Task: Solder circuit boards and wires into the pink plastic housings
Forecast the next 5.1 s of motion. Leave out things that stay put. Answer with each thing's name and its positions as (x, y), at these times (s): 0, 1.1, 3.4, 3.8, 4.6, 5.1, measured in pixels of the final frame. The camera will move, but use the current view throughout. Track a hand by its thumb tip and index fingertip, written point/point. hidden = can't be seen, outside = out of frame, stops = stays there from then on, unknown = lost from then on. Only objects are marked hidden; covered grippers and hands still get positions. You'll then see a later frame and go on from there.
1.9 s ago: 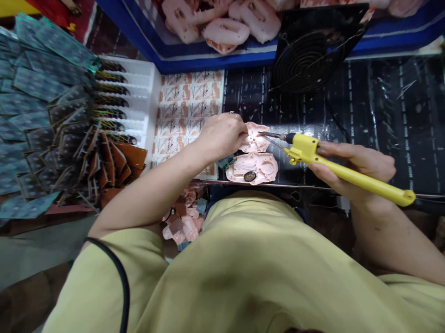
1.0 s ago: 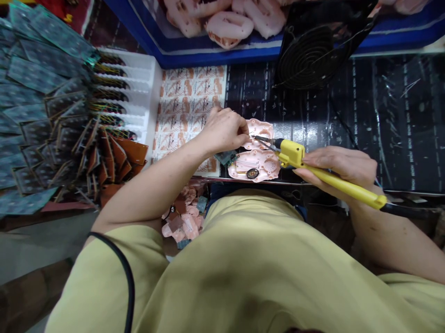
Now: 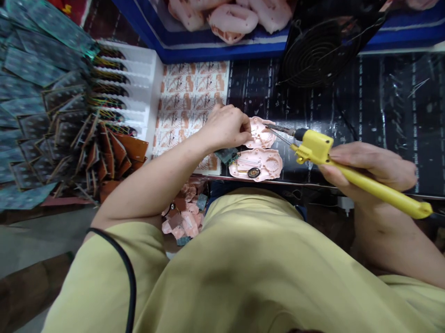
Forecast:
yellow soldering iron: (335, 164) (295, 154) (386, 113) (377, 115) (369, 117) (293, 153)
pink plastic housing: (260, 133) (251, 130) hidden hidden hidden hidden
pink plastic housing: hidden hidden (263, 16) (244, 59) stops
pink plastic housing: hidden hidden hidden hidden (239, 156) (274, 171)
green circuit board with wires: (226, 154) (226, 136) hidden hidden hidden hidden
left hand: (248, 138)/(243, 140) (237, 151)/(244, 120) (271, 22)/(261, 9) (215, 98)/(226, 90) (220, 148)/(235, 148) (249, 139)/(258, 126)
right hand: (306, 170)/(321, 166) (275, 186)/(277, 164) (335, 137)/(339, 132) (332, 138)/(336, 132) (326, 142)/(327, 137) (270, 185)/(274, 170)

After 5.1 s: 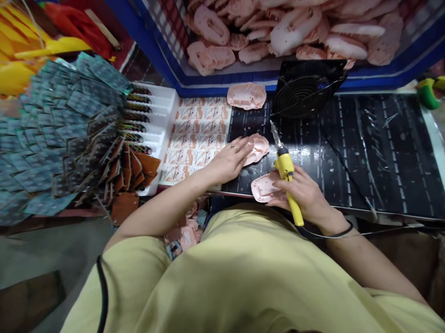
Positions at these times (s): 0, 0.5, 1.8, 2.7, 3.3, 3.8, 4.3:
yellow soldering iron: (286, 172) (283, 166) (292, 162) (290, 159) (295, 163) (279, 170) (342, 206)
pink plastic housing: (247, 95) hidden (237, 123) stops
pink plastic housing: (270, 188) (265, 179) (260, 173) (251, 173) (257, 171) (253, 170) (261, 172)
right hand: (267, 200)/(269, 186) (266, 197)/(269, 182) (275, 183)/(274, 174) (270, 183)/(269, 176) (279, 185)/(276, 180) (265, 189)/(265, 184) (318, 210)/(330, 189)

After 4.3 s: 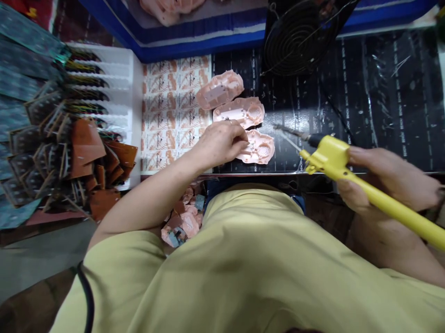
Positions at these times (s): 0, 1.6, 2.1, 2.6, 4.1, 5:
yellow soldering iron: (348, 173) (320, 169) (345, 174) (330, 180) (301, 117) (289, 107)
left hand: (242, 142)/(244, 145) (243, 141)/(245, 145) (244, 141)/(244, 146) (241, 140)/(245, 140) (245, 148)/(246, 150) (18, 105)/(16, 79)
right hand: (321, 180)/(334, 155) (310, 172)/(318, 166) (324, 178)/(330, 171) (313, 186)/(331, 177) (284, 142)/(281, 131) (270, 143)/(270, 132)

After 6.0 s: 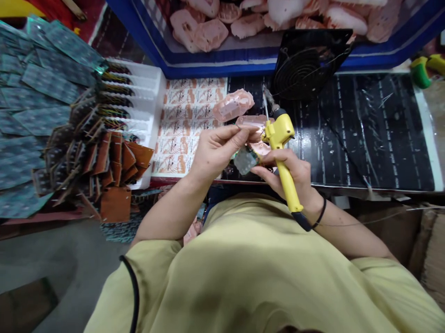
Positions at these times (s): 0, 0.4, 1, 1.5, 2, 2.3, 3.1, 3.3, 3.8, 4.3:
yellow soldering iron: (281, 148) (277, 103) (337, 147) (326, 174) (333, 165) (324, 165) (334, 164) (331, 167) (321, 170) (333, 165)
pink plastic housing: (252, 125) (258, 129) (264, 139) stops
green circuit board with wires: (244, 160) (219, 153) (231, 155) stops
left hand: (253, 129)/(259, 131) (248, 126)/(236, 130) (256, 140)/(255, 141) (256, 142)/(251, 143) (254, 139)/(253, 141) (254, 138)/(254, 139) (255, 137)/(254, 138) (256, 135)/(255, 137) (256, 142)/(253, 143) (252, 142)/(252, 143)
right hand: (257, 168)/(267, 160) (265, 133)/(265, 124) (310, 173)/(315, 149) (310, 178)/(322, 164) (313, 168)/(323, 158) (308, 166)/(317, 163) (317, 166)/(337, 142) (312, 171)/(326, 162) (305, 174)/(312, 173) (319, 171)/(333, 159)

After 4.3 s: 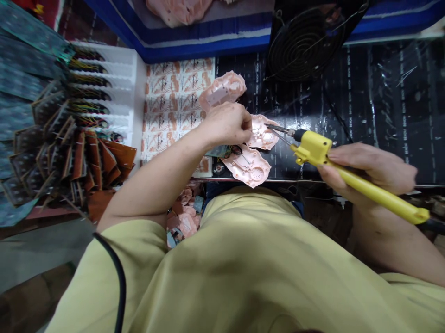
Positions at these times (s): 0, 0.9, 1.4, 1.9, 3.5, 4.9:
yellow soldering iron: (332, 163) (272, 124) (212, 173) (325, 107) (286, 140) (362, 134)
pink plastic housing: (260, 132) (248, 136) (168, 210) hidden hidden hidden
pink plastic housing: (247, 166) (248, 168) (177, 231) hidden hidden hidden
pink plastic housing: hidden hidden hidden hidden (194, 90) (205, 79)
pink plastic housing: hidden hidden hidden hidden (236, 142) (250, 141)
pink plastic housing: hidden hidden hidden hidden (261, 164) (313, 148)
left hand: (244, 135)/(245, 136) (225, 171)/(226, 134) (153, 232)/(165, 220) (213, 91)/(216, 83) (190, 96)/(190, 81) (254, 153)/(260, 139)
right hand: (316, 169)/(332, 157) (258, 152)/(258, 142) (206, 204)/(203, 194) (287, 140)/(289, 135) (264, 172)/(264, 161) (310, 167)/(326, 146)

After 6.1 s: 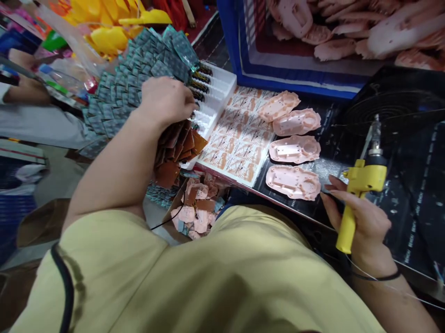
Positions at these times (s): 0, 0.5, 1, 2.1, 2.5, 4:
yellow soldering iron: (362, 185) (360, 183) (356, 183) (336, 175) (339, 176) (369, 148)
green circuit board with wires: hidden hidden (184, 130) (287, 163) (286, 164) (282, 140)
left hand: (196, 105)/(189, 104) (204, 117)/(194, 116) (195, 99)/(188, 101) (284, 146)/(285, 148) (286, 169)/(296, 151) (278, 124)/(283, 116)
right hand: (320, 195)/(329, 188) (323, 192)/(330, 191) (323, 192)/(326, 191) (300, 195)/(309, 185) (300, 194)/(310, 185) (311, 146)/(338, 133)

